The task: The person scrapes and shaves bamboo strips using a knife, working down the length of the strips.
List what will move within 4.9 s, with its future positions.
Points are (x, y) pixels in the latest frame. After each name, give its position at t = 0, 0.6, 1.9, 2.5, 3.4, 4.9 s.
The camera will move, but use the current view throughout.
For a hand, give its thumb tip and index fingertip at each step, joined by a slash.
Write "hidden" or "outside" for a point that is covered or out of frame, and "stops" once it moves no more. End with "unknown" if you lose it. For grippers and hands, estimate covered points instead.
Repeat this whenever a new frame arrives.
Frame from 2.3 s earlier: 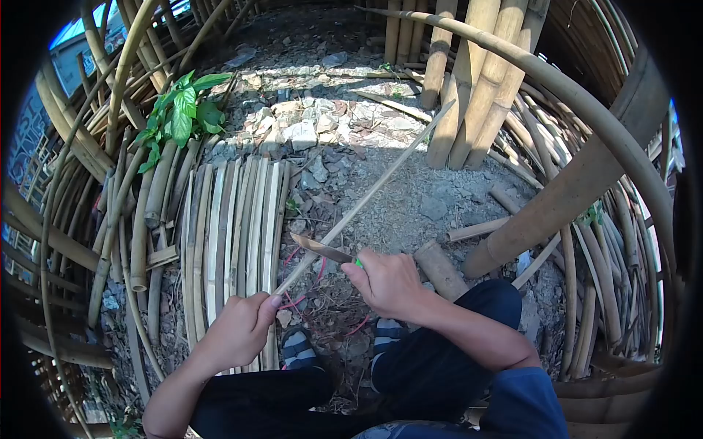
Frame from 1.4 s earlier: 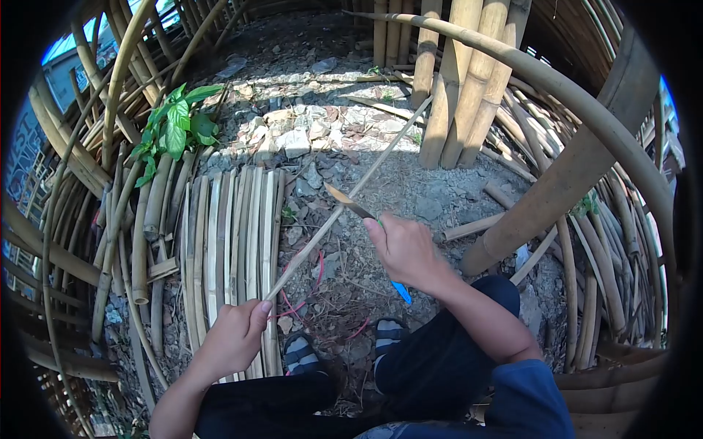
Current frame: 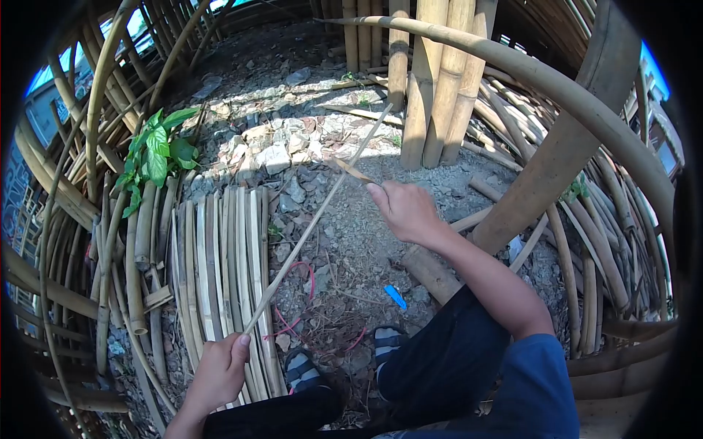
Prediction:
knife with green handle: (361, 177) (373, 167) (351, 185) (356, 184) (359, 194) (456, 142)
left hand: (245, 335)/(244, 358) (248, 341)/(246, 363) (244, 336)/(245, 367) (246, 332)/(249, 367) (243, 337)/(250, 373) (248, 336)/(253, 366)
right hand: (370, 187)/(389, 197) (382, 174)/(399, 190) (360, 199)/(376, 209) (364, 196)/(378, 211) (369, 200)/(386, 213) (452, 144)/(448, 171)

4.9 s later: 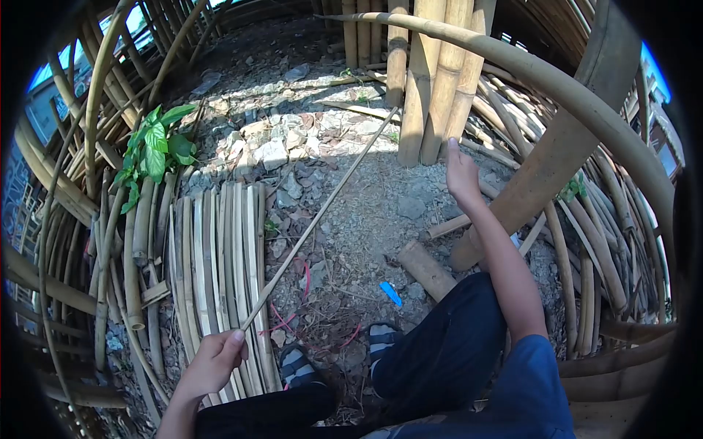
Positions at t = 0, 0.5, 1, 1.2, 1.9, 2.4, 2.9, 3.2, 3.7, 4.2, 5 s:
long thin bamboo strip: (316, 217) (312, 223) (303, 222) (314, 221) (309, 212) (318, 218) (320, 210) (320, 214) (307, 211) (306, 222) (304, 224)
knife with green handle: (451, 138) (289, 277) (321, 217) (292, 272) (346, 184) (339, 205) (346, 189) (378, 146) (418, 154) (322, 214) (285, 280)
left hand: (239, 330)/(244, 360) (242, 323)/(243, 354) (238, 326)/(240, 352) (241, 327)/(243, 352) (236, 328)/(237, 355) (240, 332)/(240, 358) (237, 327)/(239, 361) (239, 328)/(239, 362) (235, 324)/(238, 353) (248, 320)/(243, 344) (247, 322)/(237, 344)
right hand: (447, 140)/(443, 167) (300, 286)/(323, 289) (324, 239)/(344, 248) (309, 271)/(333, 275) (353, 192)/(370, 204) (348, 213)/(368, 223) (359, 194)/(377, 207) (389, 156)/(400, 172) (421, 160)/(432, 173) (336, 227)/(349, 253) (293, 292)/(318, 293)

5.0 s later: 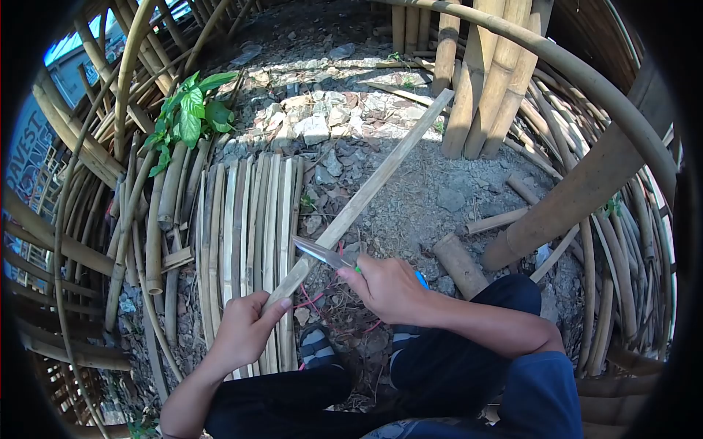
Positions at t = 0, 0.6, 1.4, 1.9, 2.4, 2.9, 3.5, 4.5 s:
long thin bamboo strip: (359, 202) (359, 204) (359, 195) (360, 201) (366, 200) (366, 188) (353, 179) (385, 204)
knife with green handle: (333, 259) (338, 254) (367, 209) (402, 168) (413, 163) (405, 173) (395, 156) (479, 118)
left hand: (285, 300)/(270, 323) (282, 305)/(266, 329) (273, 312)/(262, 335) (274, 315)/(262, 337) (276, 317)/(262, 340) (272, 314)/(264, 337) (264, 308)/(255, 333) (277, 325)/(266, 349)
right hand: (343, 273)/(365, 277) (350, 266)/(373, 276) (376, 229)/(395, 246) (405, 187)/(415, 209) (418, 174)/(429, 197) (415, 185)/(426, 204) (405, 166)/(425, 183) (467, 124)/(472, 140)

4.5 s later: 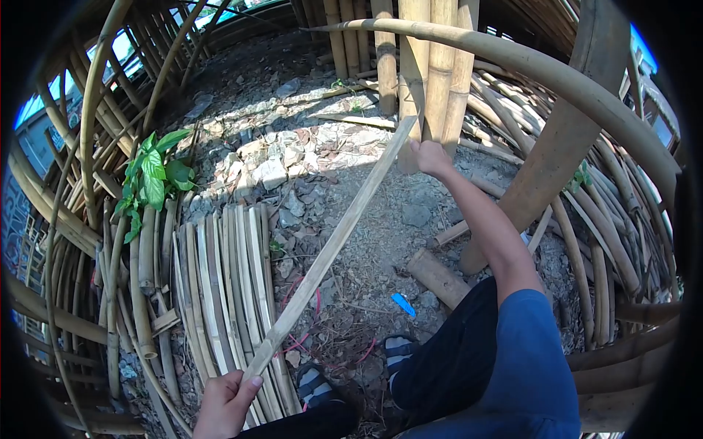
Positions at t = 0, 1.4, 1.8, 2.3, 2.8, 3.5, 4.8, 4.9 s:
long thin bamboo strip: (334, 244) (296, 233) (309, 239) (318, 245) (307, 238) (302, 254) (310, 252) (309, 254)
knife with green handle: (422, 130) (421, 131) (375, 158) (400, 140) (425, 136) (317, 269) (297, 301) (300, 291)
left hand: (255, 375)/(251, 399) (233, 371)/(235, 397) (239, 373)/(240, 402) (244, 386)/(242, 413) (238, 378)/(238, 405) (260, 352)/(253, 374) (260, 356)/(249, 376) (259, 358)/(246, 378)
right hand: (411, 139)/(420, 154) (427, 134)/(435, 157) (385, 166)/(400, 191) (411, 147)/(425, 165) (432, 139)/(438, 161) (321, 295)/(330, 308) (305, 315)/(332, 318) (310, 306)/(336, 310)

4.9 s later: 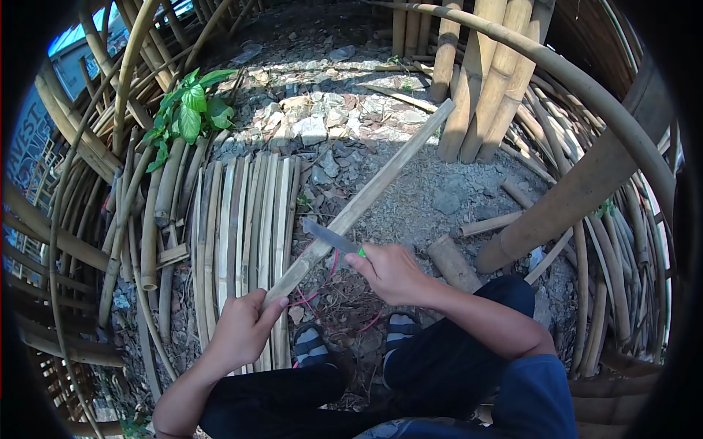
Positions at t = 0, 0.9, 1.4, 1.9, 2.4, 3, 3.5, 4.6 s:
knife with green handle: (339, 241) (334, 257) (396, 181) (373, 212) (342, 259) (375, 207) (368, 219) (398, 190)
left hand: (283, 301)/(263, 321) (277, 309)/(259, 330) (268, 310)/(253, 333) (269, 316)/(257, 339) stops
right hand: (348, 257)/(369, 268) (345, 271)/(368, 278) (399, 193)/(412, 216) (381, 226)/(398, 245) (354, 273)/(377, 282) (382, 222)/(398, 243) (385, 225)/(396, 247) (411, 200)/(423, 221)

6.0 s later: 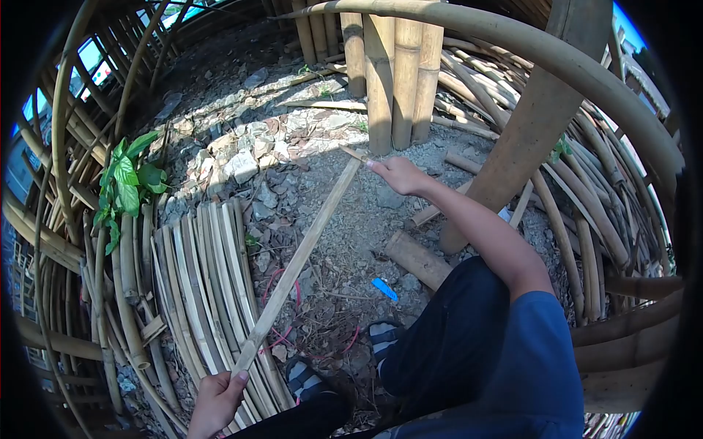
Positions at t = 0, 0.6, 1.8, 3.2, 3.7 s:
long thin bamboo strip: (300, 258) (306, 252) (285, 247) (240, 306) (238, 296)
knife with green handle: (362, 158) (413, 152) (261, 317) (258, 307) (277, 263)
left hand: (242, 370)/(242, 398) (243, 374)/(240, 400) (239, 357)/(230, 377) (217, 360)/(209, 368) (209, 362)/(201, 368)
right hand: (367, 163)/(388, 180) (414, 154)/(422, 172) (273, 330)/(300, 327) (270, 319)/(298, 322) (290, 277)/(313, 287)

